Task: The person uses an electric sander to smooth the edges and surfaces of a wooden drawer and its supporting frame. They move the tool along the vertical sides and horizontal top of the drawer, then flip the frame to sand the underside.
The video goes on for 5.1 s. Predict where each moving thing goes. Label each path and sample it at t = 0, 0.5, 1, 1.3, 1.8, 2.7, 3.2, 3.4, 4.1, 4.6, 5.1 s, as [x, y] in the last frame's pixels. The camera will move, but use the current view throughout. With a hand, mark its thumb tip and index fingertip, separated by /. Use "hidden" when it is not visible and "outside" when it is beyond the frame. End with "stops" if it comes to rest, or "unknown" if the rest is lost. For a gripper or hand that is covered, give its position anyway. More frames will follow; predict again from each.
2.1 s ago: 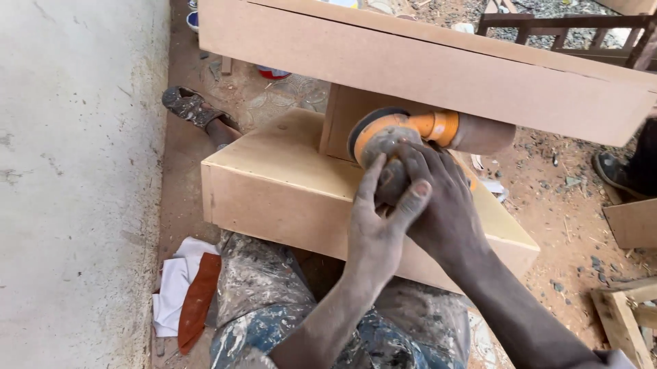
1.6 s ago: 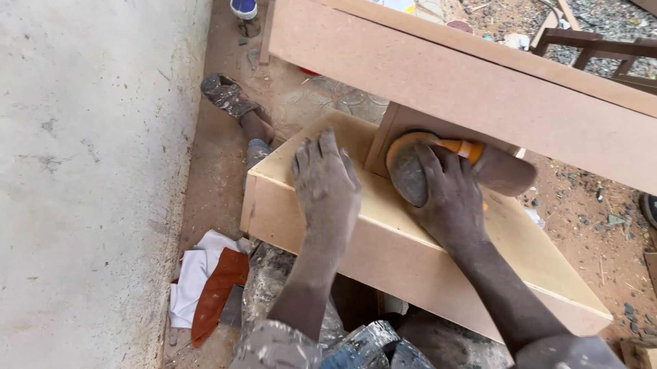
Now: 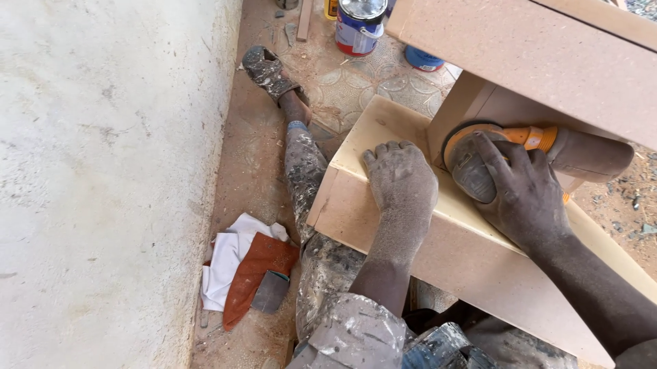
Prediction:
orange and black electric sander: [503, 159] [502, 149] [497, 127] [527, 121] [475, 148] [512, 153] [485, 148] [485, 115] [508, 160] [517, 164] [570, 192]
wooden drawer frame with central column: [510, 133] [513, 137] [507, 143] [506, 141] [510, 140] [521, 148] [518, 145] [514, 147] [522, 150] [529, 171] [560, 183]
left hand: [414, 161]/[404, 164] [417, 161]/[407, 166] [426, 165]/[417, 130] [433, 173]/[407, 169] [432, 179]/[406, 172] [433, 179]/[407, 178] [429, 184]/[408, 178] [425, 183]/[407, 177] [423, 185]/[405, 179] [423, 189]/[411, 187] [417, 188]/[410, 179]
right hand: [479, 190]/[480, 138] [485, 178]/[478, 124] [478, 150]/[495, 77] [503, 136]/[542, 86] [445, 172]/[453, 120] [480, 173]/[482, 125] [459, 183]/[457, 129] [459, 137]/[472, 81] [471, 188]/[480, 138] [466, 187]/[449, 149] [478, 200]/[470, 145]

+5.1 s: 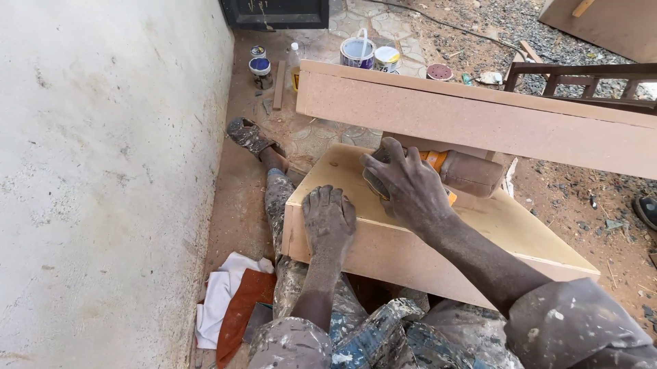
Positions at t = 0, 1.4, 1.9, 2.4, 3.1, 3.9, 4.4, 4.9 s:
orange and black electric sander: [423, 172] [195, 270] [249, 324] [258, 307] stops
wooden drawer frame with central column: [447, 172] [409, 163] [409, 163] [394, 170] [386, 168] [429, 175] [423, 153] [426, 165]
left hand: [345, 196]/[342, 192] [188, 277]/[165, 271] [234, 286]/[209, 283] [436, 117]/[440, 121] [344, 88]/[338, 102] [331, 52]/[345, 64] [300, 23]/[347, 38] [367, 51]/[378, 69]
right hand: [392, 197]/[370, 158] [184, 300]/[175, 253] [366, 188]/[366, 174] [616, 141]/[562, 149] [540, 107]/[499, 120] [611, 148]/[578, 139] [575, 113]/[537, 104] [653, 141]/[612, 131]

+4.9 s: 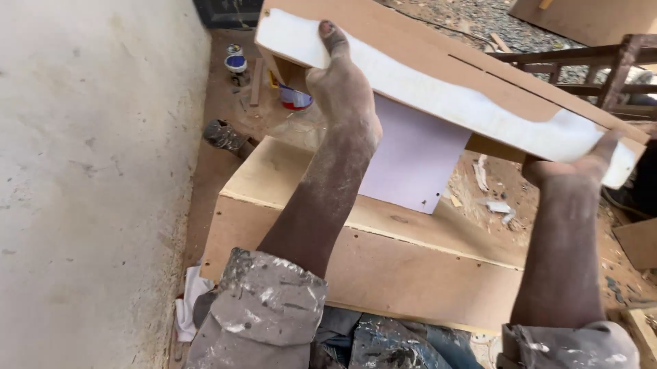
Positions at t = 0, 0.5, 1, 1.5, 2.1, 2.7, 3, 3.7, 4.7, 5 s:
orange and black electric sander: [205, 310] hidden hidden hidden hidden [207, 310] [225, 321] [219, 278] [420, 158] [392, 153]
wooden drawer frame with central column: [400, 159] [408, 158] [403, 159] [390, 161] [381, 158] [385, 155] stops
left hand: [324, 31]/[342, 55] [305, 41]/[320, 51] [297, 64]/[308, 66] [272, 71]/[285, 78] [273, 79]/[280, 89] [230, 322]/[193, 320] [234, 326]/[203, 315] [179, 265]/[154, 253] [403, 163]/[360, 145] [384, 162]/[349, 149]
right hand: [624, 131]/[584, 121] [643, 134]/[614, 123] [594, 111]/[567, 111] [550, 115]/[520, 114] [365, 237]/[367, 219] [216, 297]/[206, 297] [236, 242]/[221, 228] [389, 171]/[363, 186] [418, 178]/[430, 147] [372, 165]/[386, 130]

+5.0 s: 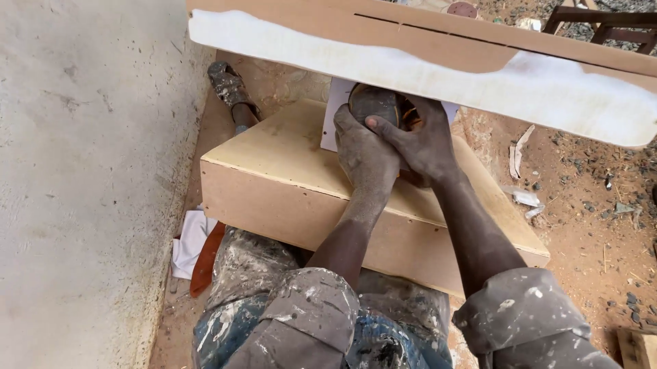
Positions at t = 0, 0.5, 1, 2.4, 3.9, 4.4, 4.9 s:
orange and black electric sander: [385, 115] [382, 122] [367, 110] [452, 146] [463, 155] [457, 151] [406, 138]
wooden drawer frame with central column: [385, 123] [385, 123] [403, 128] [405, 116] stops
left hand: [385, 128]/[348, 108] [391, 123]/[350, 109] [376, 95]/[319, 70] [469, 157]/[404, 136] [465, 160]/[429, 140] [459, 157]/[426, 137] [399, 128]/[371, 115]
right hand: [366, 129]/[390, 89] [367, 118]/[380, 92] [438, 158]/[465, 136] [461, 154]/[490, 138] [477, 174]/[499, 156] [469, 172]/[492, 154] [428, 163]/[432, 143]

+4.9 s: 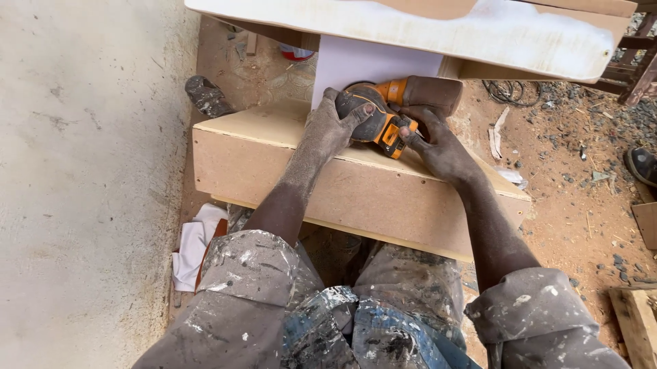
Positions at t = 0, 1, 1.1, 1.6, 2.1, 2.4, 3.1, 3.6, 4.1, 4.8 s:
orange and black electric sander: [380, 111] [331, 98] [328, 96] [335, 96] [336, 102] [345, 75] [337, 73] [370, 82] [401, 87] [354, 88]
wooden drawer frame with central column: [375, 84] [375, 84] [375, 84] [375, 84] [375, 84] [376, 87] [376, 99] [370, 99] [367, 94] [378, 101]
left hand: [372, 101]/[346, 95] [317, 89]/[297, 78] [315, 90]/[296, 78] [323, 93]/[301, 82] [342, 87]/[283, 90] [352, 79]/[285, 42] [346, 57]/[300, 39] [376, 87]/[332, 42] [396, 104]/[381, 56] [364, 89]/[323, 46]
right hand: [401, 129]/[404, 113] [348, 126]/[357, 95] [343, 126]/[353, 94] [350, 122]/[364, 94] [345, 134]/[369, 112] [346, 135]/[374, 141] [346, 151]/[367, 113] [352, 144]/[369, 156] [360, 160]/[371, 167] [365, 167]/[396, 178]

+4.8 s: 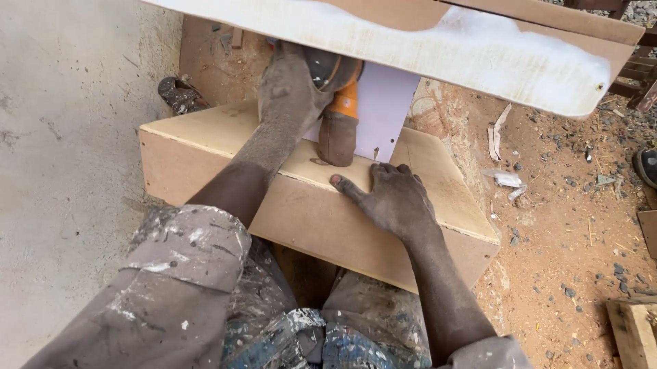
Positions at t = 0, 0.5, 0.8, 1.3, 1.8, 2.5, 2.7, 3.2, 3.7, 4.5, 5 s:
orange and black electric sander: [331, 87] [310, 75] [322, 81] [337, 94] [354, 101] [359, 122] [361, 118] [399, 93] [398, 87] [346, 78] [362, 84]
wooden drawer frame with central column: [354, 105] [357, 98] [348, 98] [344, 94] [347, 96] [347, 104] [347, 102] [349, 88] [348, 96] [353, 96] [352, 100]
left hand: [342, 88]/[294, 38] [328, 63]/[257, 27] [327, 91]/[284, 30] [326, 94]/[357, 56] [341, 109]/[379, 89] [359, 119]/[396, 94] [371, 116]/[399, 90] [413, 126]/[397, 49] [400, 98]/[364, 58] [350, 68]/[296, 42] [360, 91]/[316, 54]
right hand: [336, 181]/[376, 190] [340, 167]/[346, 148] [328, 164]/[317, 152] [355, 164]/[371, 170] [375, 182]/[419, 149] [391, 149]/[402, 147] [401, 142]/[399, 144] [415, 136]/[404, 150] [406, 143]/[420, 124] [367, 174]/[400, 156] [364, 179]/[399, 166]

